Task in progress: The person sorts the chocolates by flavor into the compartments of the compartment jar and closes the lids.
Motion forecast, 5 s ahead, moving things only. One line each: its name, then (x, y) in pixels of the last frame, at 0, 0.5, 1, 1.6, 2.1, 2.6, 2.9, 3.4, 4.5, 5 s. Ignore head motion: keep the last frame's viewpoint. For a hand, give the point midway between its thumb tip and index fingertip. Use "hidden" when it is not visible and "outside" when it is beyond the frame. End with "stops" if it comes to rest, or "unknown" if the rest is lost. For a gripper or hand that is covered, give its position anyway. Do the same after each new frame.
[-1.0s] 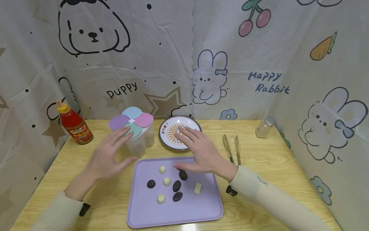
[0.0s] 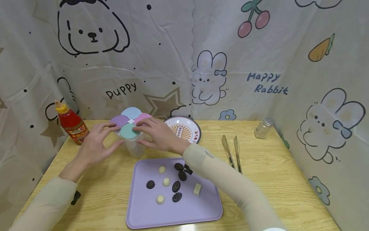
green flip lid of the compartment jar: (129, 132) (128, 131) (128, 129) (129, 124) (130, 119) stops
left hand: (122, 135) (123, 135) (123, 133) (122, 126) (123, 119) stops
right hand: (137, 135) (133, 134) (134, 132) (137, 124) (145, 120) (175, 129) (200, 136) (225, 148) (238, 158) (241, 155)

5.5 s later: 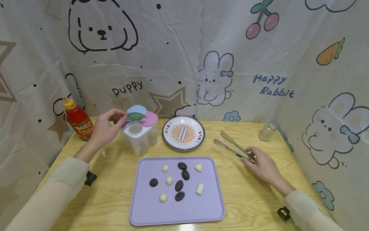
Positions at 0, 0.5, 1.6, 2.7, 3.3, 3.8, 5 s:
metal tongs: (237, 149) (227, 151) (204, 164) (200, 163) (190, 150) (176, 133) (167, 126)
oval dark chocolate: (182, 166) (182, 166) (182, 166) (179, 162) (166, 148) (149, 132) (141, 150)
right hand: (242, 153) (234, 156) (211, 165) (209, 164) (200, 151) (186, 136) (176, 128)

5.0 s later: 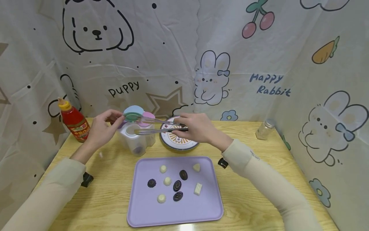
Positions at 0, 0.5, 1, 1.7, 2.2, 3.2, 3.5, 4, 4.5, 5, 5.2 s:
metal tongs: (163, 126) (179, 132) (199, 149) (205, 170) (205, 176) (201, 173) (202, 173) (199, 166) (186, 145) (165, 130) (158, 128)
oval dark chocolate: (183, 175) (183, 175) (183, 175) (183, 175) (183, 175) (179, 173) (180, 173) (177, 165) (162, 144) (141, 129) (135, 128)
right hand: (174, 128) (190, 133) (208, 150) (212, 170) (212, 177) (209, 175) (209, 175) (208, 168) (196, 149) (177, 133) (172, 131)

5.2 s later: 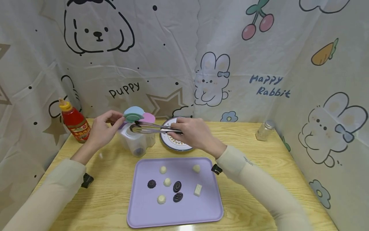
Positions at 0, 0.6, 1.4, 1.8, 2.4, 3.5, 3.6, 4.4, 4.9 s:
metal tongs: (159, 129) (154, 127) (183, 139) (198, 154) (201, 177) (197, 180) (197, 181) (197, 181) (196, 164)
oval dark chocolate: (135, 128) (132, 129) (140, 147) hidden hidden hidden hidden hidden hidden
oval dark chocolate: (177, 187) (177, 187) (177, 187) (177, 187) (177, 187) (174, 186) (174, 186) (176, 187) (174, 168)
right hand: (172, 132) (165, 129) (191, 142) (206, 156) (208, 176) (204, 179) (205, 179) (205, 180) (205, 165)

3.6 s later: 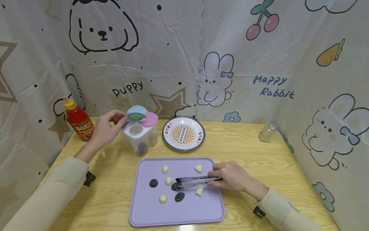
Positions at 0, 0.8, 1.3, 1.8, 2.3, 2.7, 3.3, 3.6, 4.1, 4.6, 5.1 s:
metal tongs: (199, 181) (199, 181) (198, 164) (181, 140) (162, 128) (157, 124) (163, 128) (175, 133) (194, 154) (199, 177) (201, 187)
oval dark chocolate: (176, 186) (178, 186) (176, 167) (159, 143) (140, 130) (136, 127) hidden hidden hidden hidden hidden
right hand: (207, 180) (207, 180) (208, 165) (192, 142) (174, 130) (169, 126) (174, 129) (184, 135) (202, 155) (208, 176) (210, 185)

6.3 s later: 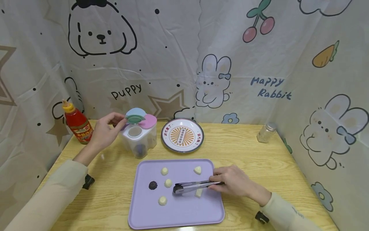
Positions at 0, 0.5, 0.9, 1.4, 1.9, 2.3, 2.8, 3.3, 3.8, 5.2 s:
metal tongs: (199, 185) (195, 164) (186, 148) (172, 133) (158, 126) (156, 126) (165, 132) (175, 149) (173, 169) (171, 174)
oval dark chocolate: (178, 190) (172, 165) (163, 148) (150, 134) (137, 128) (135, 129) hidden hidden hidden hidden
right hand: (208, 184) (204, 165) (195, 149) (182, 135) (170, 128) (167, 127) (176, 133) (184, 148) (184, 166) (182, 172)

